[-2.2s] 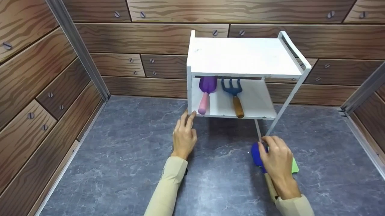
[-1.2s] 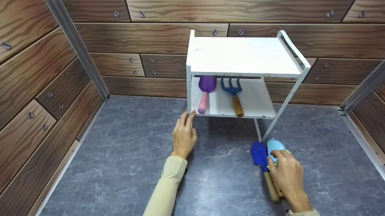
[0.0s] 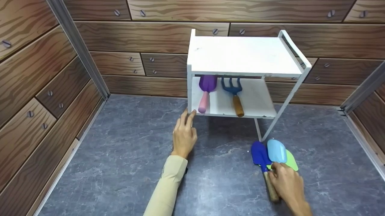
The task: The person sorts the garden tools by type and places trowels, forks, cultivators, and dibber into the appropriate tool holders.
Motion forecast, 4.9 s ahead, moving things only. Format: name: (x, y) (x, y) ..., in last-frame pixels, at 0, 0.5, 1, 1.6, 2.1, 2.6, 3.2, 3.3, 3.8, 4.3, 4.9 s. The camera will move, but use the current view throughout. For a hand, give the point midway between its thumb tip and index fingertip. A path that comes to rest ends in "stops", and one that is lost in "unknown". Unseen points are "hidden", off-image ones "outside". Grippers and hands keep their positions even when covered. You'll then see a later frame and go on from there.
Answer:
light blue plastic trowel: (280, 161) (279, 161) (279, 161) (279, 161) (279, 161) (281, 156) (283, 152) (284, 152) (280, 148) (278, 142) (274, 136)
right hand: (274, 172) (275, 173) (278, 173) (284, 173) (286, 168) (288, 165) (290, 165) (290, 165) (288, 161) (286, 156) (283, 150)

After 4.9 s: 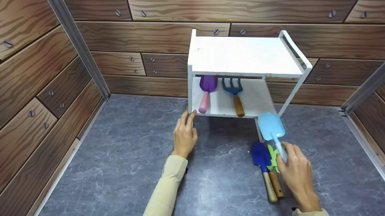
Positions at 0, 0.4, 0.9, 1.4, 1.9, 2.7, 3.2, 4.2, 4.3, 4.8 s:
light blue plastic trowel: (275, 137) (273, 134) (272, 131) (270, 123) (269, 120) (264, 110) (261, 101) (260, 96) stops
right hand: (283, 151) (283, 147) (284, 147) (285, 137) (287, 135) (280, 130) (272, 121) (269, 117) (269, 119) (270, 131)

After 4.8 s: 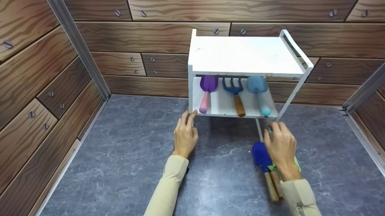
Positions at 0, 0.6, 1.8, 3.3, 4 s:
right hand: (271, 131) (272, 142) (274, 160) (269, 178) (271, 174)

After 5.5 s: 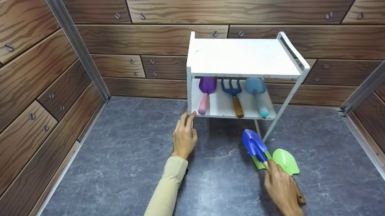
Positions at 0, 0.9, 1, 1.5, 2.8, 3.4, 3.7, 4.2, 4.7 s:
dark blue trowel with wooden handle: (263, 159) (260, 156) (260, 156) (257, 154) (249, 144) (247, 138) (247, 133) (246, 126) (245, 121)
right hand: (270, 167) (268, 165) (267, 164) (265, 163) (257, 152) (256, 146) (255, 142) (255, 136) (253, 131)

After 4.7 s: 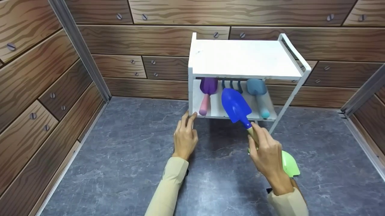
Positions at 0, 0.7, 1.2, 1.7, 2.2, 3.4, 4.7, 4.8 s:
dark blue trowel with wooden handle: (246, 122) (244, 116) (244, 114) (243, 112) (241, 108) (237, 83) (212, 58) (212, 57)
right hand: (254, 132) (252, 127) (252, 124) (251, 122) (251, 117) (260, 98) (223, 78) (221, 77)

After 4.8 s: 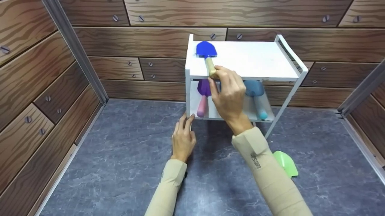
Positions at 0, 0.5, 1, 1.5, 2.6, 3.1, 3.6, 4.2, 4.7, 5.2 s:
right hand: (218, 79) (213, 77) (221, 85) (232, 96) (252, 116) (259, 123) (265, 132) (270, 139) (275, 143) (276, 151)

